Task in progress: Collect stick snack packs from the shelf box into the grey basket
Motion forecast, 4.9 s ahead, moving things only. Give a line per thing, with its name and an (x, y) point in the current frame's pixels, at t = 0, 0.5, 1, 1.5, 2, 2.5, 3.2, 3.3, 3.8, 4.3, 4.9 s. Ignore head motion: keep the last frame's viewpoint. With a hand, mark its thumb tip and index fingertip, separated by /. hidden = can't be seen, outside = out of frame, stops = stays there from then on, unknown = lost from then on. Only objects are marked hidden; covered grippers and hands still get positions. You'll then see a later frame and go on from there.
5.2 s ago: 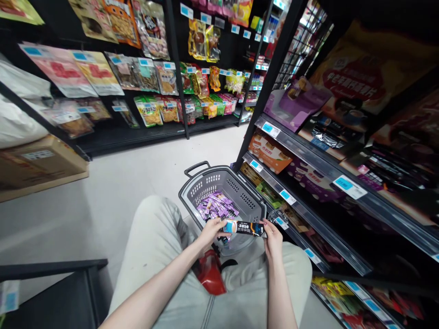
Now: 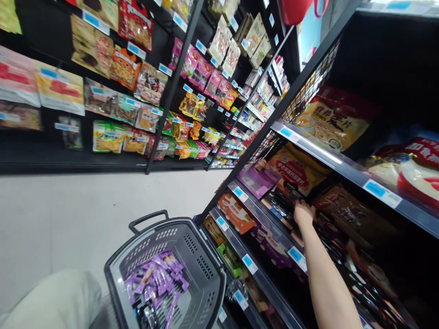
black stick snack pack with blue end: hidden (294, 195) (292, 223) outside outside outside outside outside outside (205, 320) (196, 328)
right hand: (299, 207)/(296, 204) (297, 207)/(297, 208) (305, 230)/(300, 228) outside outside (217, 320)/(224, 309) (215, 315)/(214, 314) (222, 313)/(221, 309) (231, 312)/(228, 317) (234, 312)/(232, 311) (225, 325)/(225, 315)

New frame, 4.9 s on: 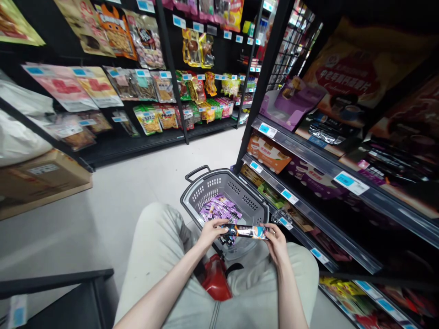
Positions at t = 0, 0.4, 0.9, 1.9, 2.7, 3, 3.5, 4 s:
left hand: (229, 230)/(229, 221) (230, 229)/(230, 224) (228, 228)/(229, 222) (224, 223)/(223, 220) (223, 219)/(224, 217) (224, 223)/(222, 213) (225, 222)/(224, 216) (224, 224)/(224, 220)

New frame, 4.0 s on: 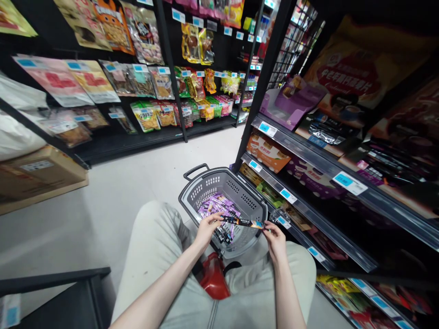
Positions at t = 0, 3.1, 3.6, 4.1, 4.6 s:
black stick snack pack with blue end: hidden (351, 100) (249, 203) (242, 222) (246, 224)
left hand: (223, 223)/(223, 219) (231, 227)/(230, 228) (233, 231)/(237, 222) (235, 237)/(236, 235) (237, 241)/(237, 239)
right hand: (264, 230)/(267, 228) (359, 112)/(360, 114) (253, 205)/(254, 210) (234, 230)/(236, 222) (235, 230)/(235, 228)

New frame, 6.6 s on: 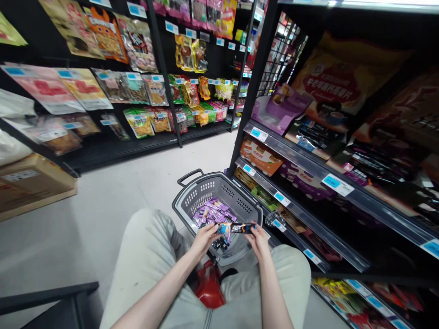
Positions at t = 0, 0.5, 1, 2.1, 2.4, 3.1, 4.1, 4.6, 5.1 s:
left hand: (219, 226)/(221, 225) (222, 228)/(222, 226) (216, 224)/(216, 224) (230, 251)/(229, 247) (231, 252)/(232, 248) (231, 250)/(231, 250) (232, 249)/(234, 250) (233, 251)/(235, 249) (233, 255)/(237, 253)
right hand: (251, 228)/(252, 224) (237, 234)/(237, 236) (250, 225)/(249, 224) (225, 240)/(225, 235) (229, 236)/(227, 237) (226, 238)/(226, 235) (233, 231)/(229, 230) (234, 230)/(232, 232) (241, 227)/(237, 227)

